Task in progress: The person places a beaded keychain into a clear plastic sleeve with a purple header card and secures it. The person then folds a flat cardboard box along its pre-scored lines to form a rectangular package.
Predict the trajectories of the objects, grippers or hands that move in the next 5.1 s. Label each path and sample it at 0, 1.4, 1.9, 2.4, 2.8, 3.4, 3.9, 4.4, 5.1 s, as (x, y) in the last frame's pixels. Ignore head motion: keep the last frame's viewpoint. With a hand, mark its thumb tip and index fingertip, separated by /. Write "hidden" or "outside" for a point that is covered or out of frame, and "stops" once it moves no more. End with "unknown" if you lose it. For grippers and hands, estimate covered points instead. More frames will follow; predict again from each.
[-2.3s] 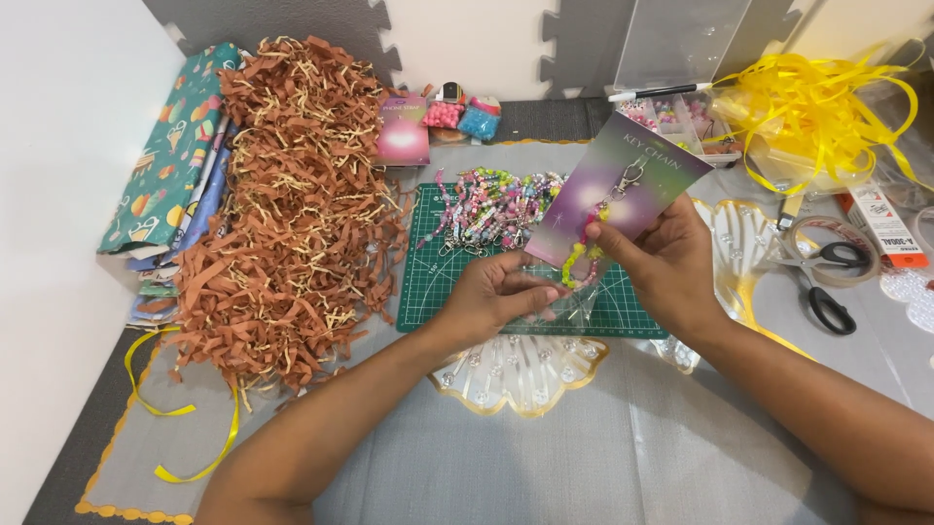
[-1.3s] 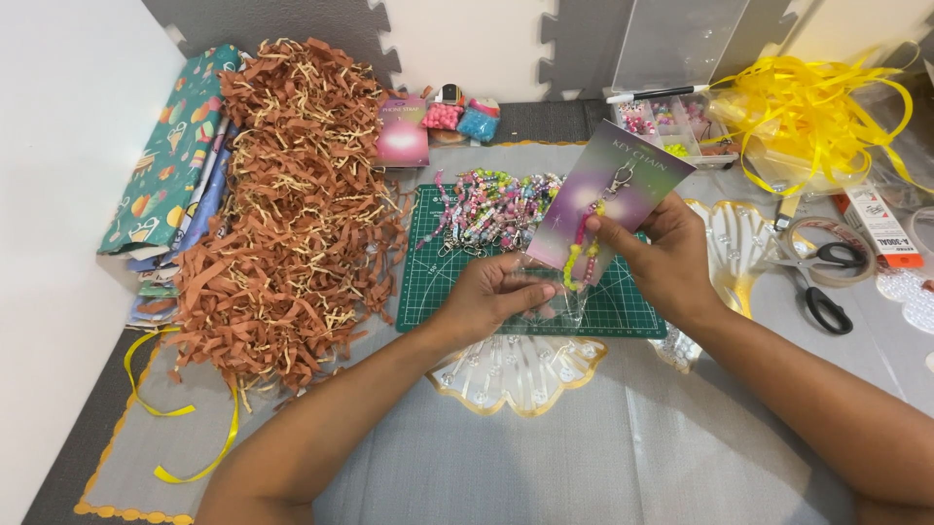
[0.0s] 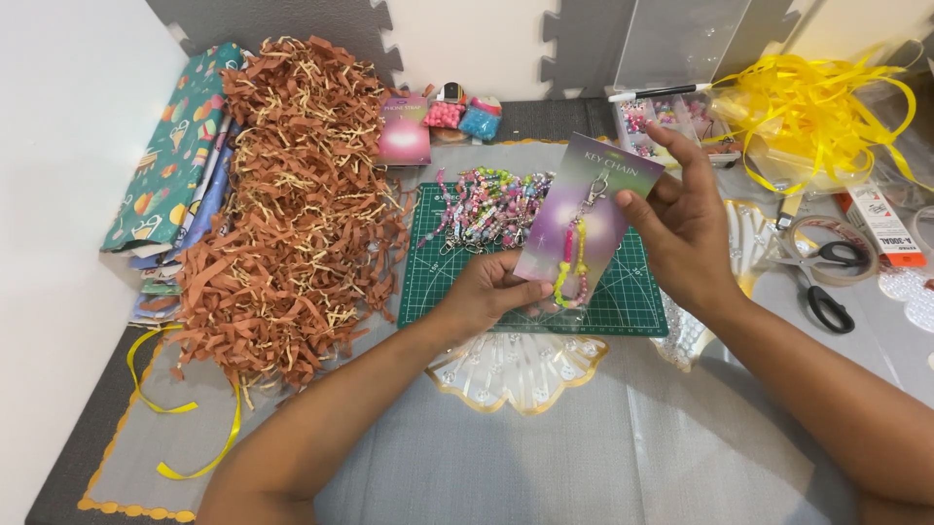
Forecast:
purple card with beaded keychain: (584, 222) (551, 273) (551, 273) (555, 272) (544, 287) (518, 292) (524, 298) (526, 303) (543, 267)
clear plastic sleeve: (537, 327) (536, 322) (538, 319) (541, 330) (540, 309) (518, 293) (524, 296) (526, 300) (544, 265)
left hand: (554, 290)/(557, 279) (554, 285)/(551, 269) (549, 272)/(548, 260) (555, 300)/(552, 284) (551, 286)/(548, 271) (528, 248)/(521, 247) (514, 226)/(520, 236) (500, 231)/(511, 229) (538, 290)/(531, 235)
right hand: (626, 197)/(652, 139) (588, 233)/(586, 205) (593, 228)/(592, 198) (594, 226)/(598, 205) (586, 235)/(586, 219) (570, 251)/(566, 210) (563, 274)/(570, 222) (567, 257)/(574, 228) (591, 222)/(591, 228)

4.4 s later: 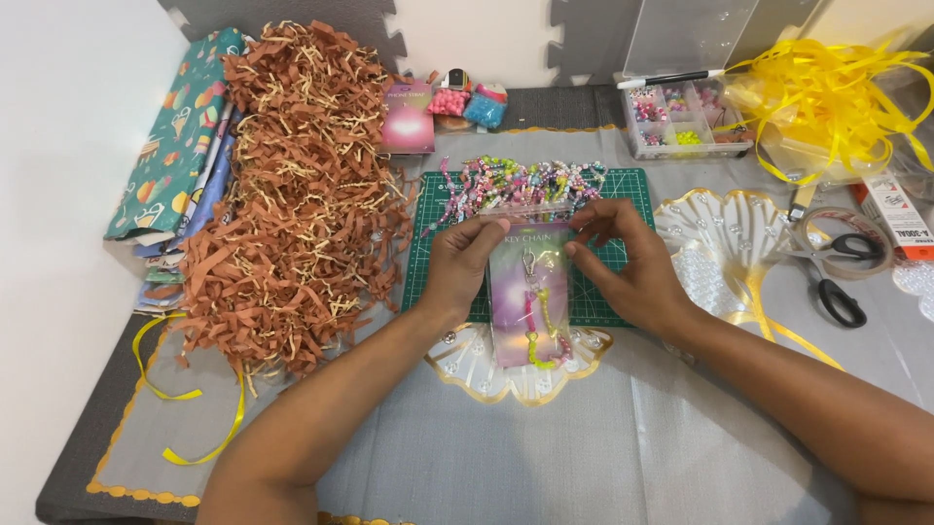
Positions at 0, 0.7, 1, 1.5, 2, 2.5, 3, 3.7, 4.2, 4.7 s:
purple card with beaded keychain: (530, 295) (548, 259) (548, 261) (530, 303) (532, 300) (538, 303) (539, 302) (541, 301) (549, 292) (535, 314)
clear plastic sleeve: (530, 292) (549, 256) (550, 257) (530, 297) (532, 296) (538, 301) (539, 302) (541, 301) (549, 292) (535, 314)
left hand: (505, 221)/(515, 219) (542, 282)/(536, 226) (544, 296)/(550, 239) (522, 237)/(534, 226) (523, 235)/(530, 215) (525, 237)/(528, 223) (492, 216)/(521, 212) (528, 251)/(532, 242) stops
right hand: (572, 249)/(580, 218) (597, 212)/(598, 219) (599, 211)/(602, 211) (565, 256)/(562, 225) (575, 250)/(574, 228) (568, 249)/(560, 229) (574, 250)/(567, 243) (584, 236)/(567, 234) (580, 231)/(572, 237) (560, 254)/(552, 256)

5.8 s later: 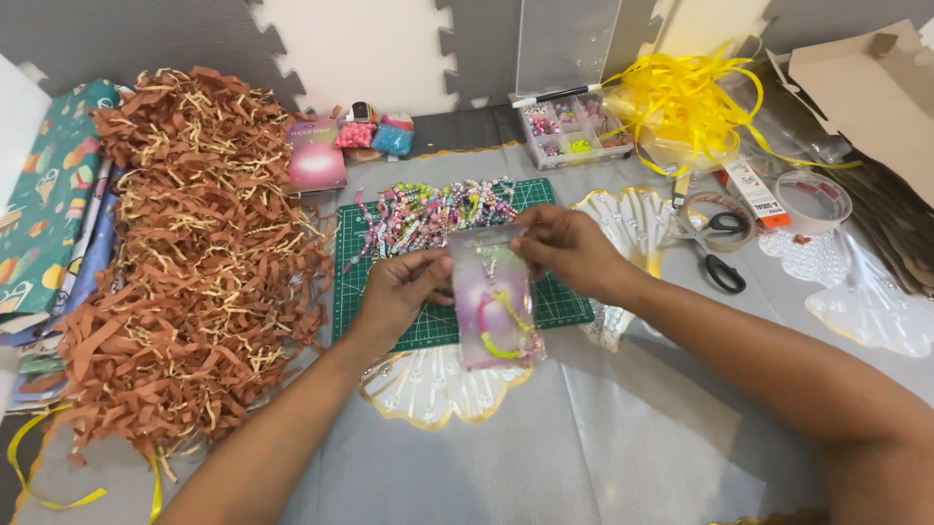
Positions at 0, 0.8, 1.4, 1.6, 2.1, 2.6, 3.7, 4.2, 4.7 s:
purple card with beaded keychain: (493, 299) (591, 197) (589, 196) (593, 196) (573, 202) (591, 192) stops
clear plastic sleeve: (493, 299) (594, 197) (592, 197) (595, 196) (575, 202) (593, 192) stops
flat brown cardboard box: (876, 102) (876, 102) (876, 102) (876, 102) (876, 102) (876, 102) (858, 97) (800, 105) (588, 130)
left hand: (451, 258)/(457, 254) (435, 247)/(454, 254) (433, 249)/(452, 256) (433, 249)/(451, 255) (437, 250)/(452, 256) (436, 250)/(452, 257) (434, 252)/(450, 254) (436, 251)/(451, 256) (404, 255)/(498, 281)
right hand: (520, 247)/(516, 229) (643, 197)/(644, 181) (606, 227)/(605, 199) (620, 222)/(655, 162) (595, 226)/(604, 202) (614, 211)/(606, 194) (849, 183)/(861, 192) unknown

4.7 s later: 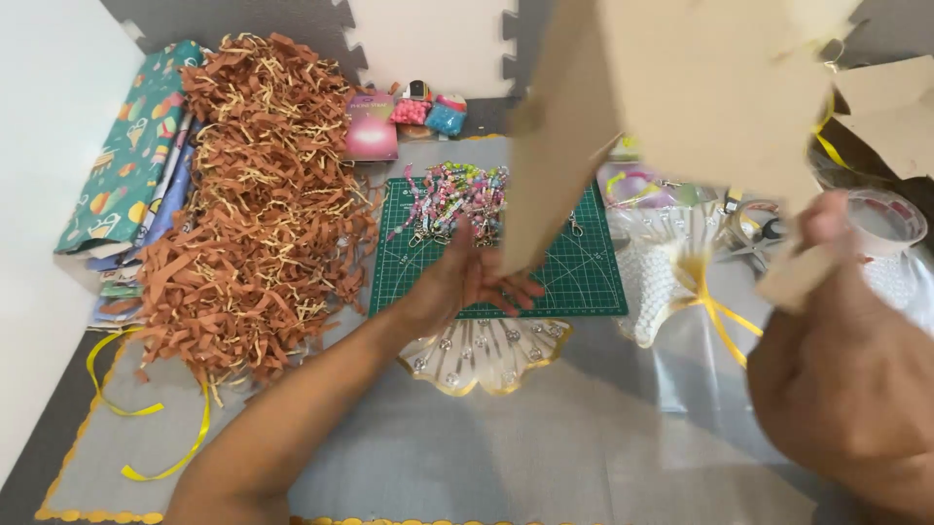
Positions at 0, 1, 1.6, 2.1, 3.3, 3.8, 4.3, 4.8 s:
flat brown cardboard box: (657, 102) (486, 253) (468, 267) (506, 291) (495, 334) (468, 333) (469, 330) (470, 325)
left hand: (454, 224)/(538, 263) (343, 186)/(347, 168) (316, 162)/(316, 177) (349, 171)/(334, 139) (407, 483)/(415, 487) (436, 498)/(432, 486) (428, 487)/(419, 480) (394, 454)/(376, 409)
right hand: (770, 243)/(796, 242) (663, 301)/(614, 275) (614, 446)/(571, 315) (588, 456)/(560, 364) (648, 332)/(596, 338) (633, 383)/(602, 377) (619, 390)/(598, 372) (593, 356)/(590, 332)

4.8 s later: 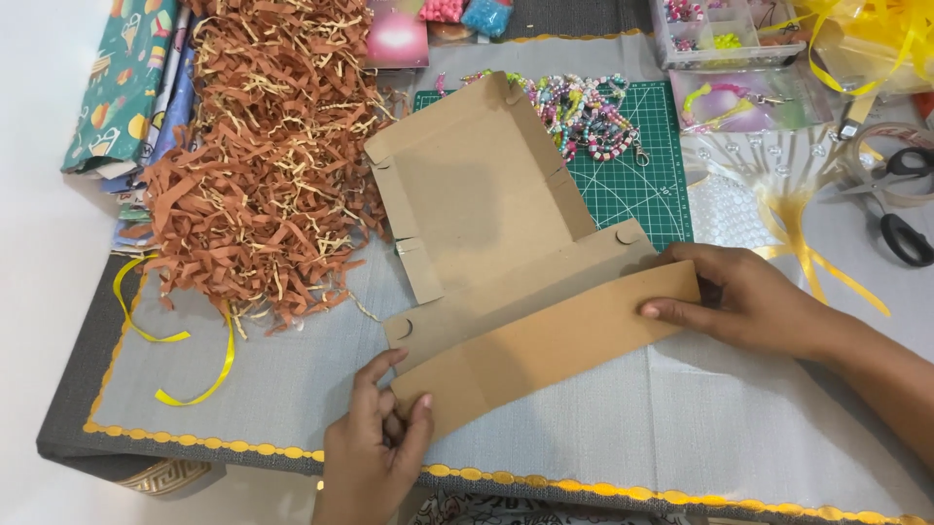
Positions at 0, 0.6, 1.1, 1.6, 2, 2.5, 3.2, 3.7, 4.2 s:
flat brown cardboard box: (514, 277) (506, 272) (498, 265) (492, 259) (500, 260) (498, 268) stops
left hand: (423, 403)/(404, 356) (472, 413)/(505, 386) (542, 379)/(550, 355) (537, 383)/(538, 320) (528, 391)/(528, 319) (482, 425)/(481, 368) (422, 450)/(414, 399) (450, 425)/(437, 373) (530, 391)/(537, 307)
right hand: (649, 312)/(647, 284) (680, 323)/(653, 257) (643, 332)/(637, 304) (569, 369)/(592, 350) (537, 376)/(555, 366) (625, 345)/(645, 346) (654, 338)/(719, 308) (647, 341)/(677, 301) (587, 355)/(548, 295)

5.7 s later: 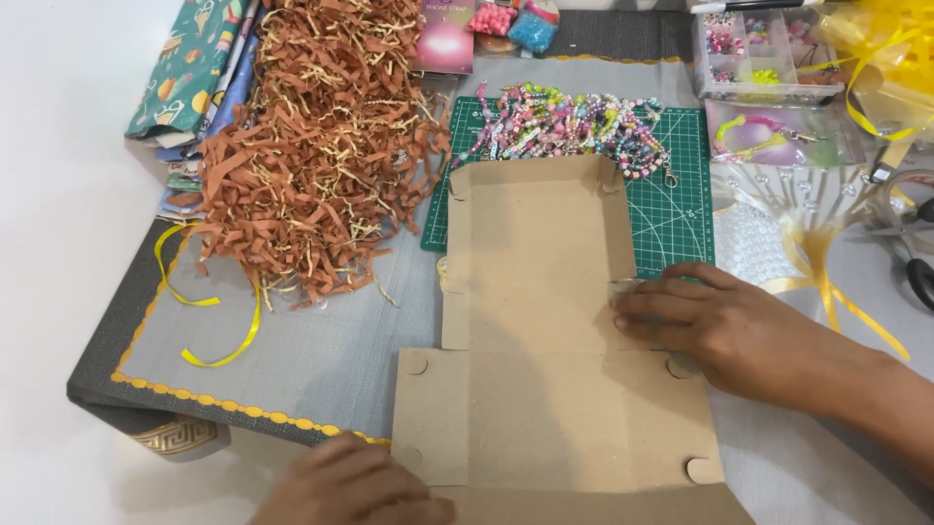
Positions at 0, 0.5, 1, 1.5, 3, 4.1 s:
flat brown cardboard box: (543, 350) (541, 351) (535, 352) (536, 360) (546, 278) (552, 309)
left hand: (418, 505)/(451, 505) (380, 481)/(434, 417) (388, 428)/(438, 422) (389, 448)/(455, 388) (472, 289)/(468, 252) (546, 368)/(539, 234)
right hand: (690, 333)/(622, 327) (762, 480)/(615, 395) (734, 520)/(613, 391) (699, 429)/(628, 379) (645, 296)/(670, 232) (570, 358)/(567, 233)

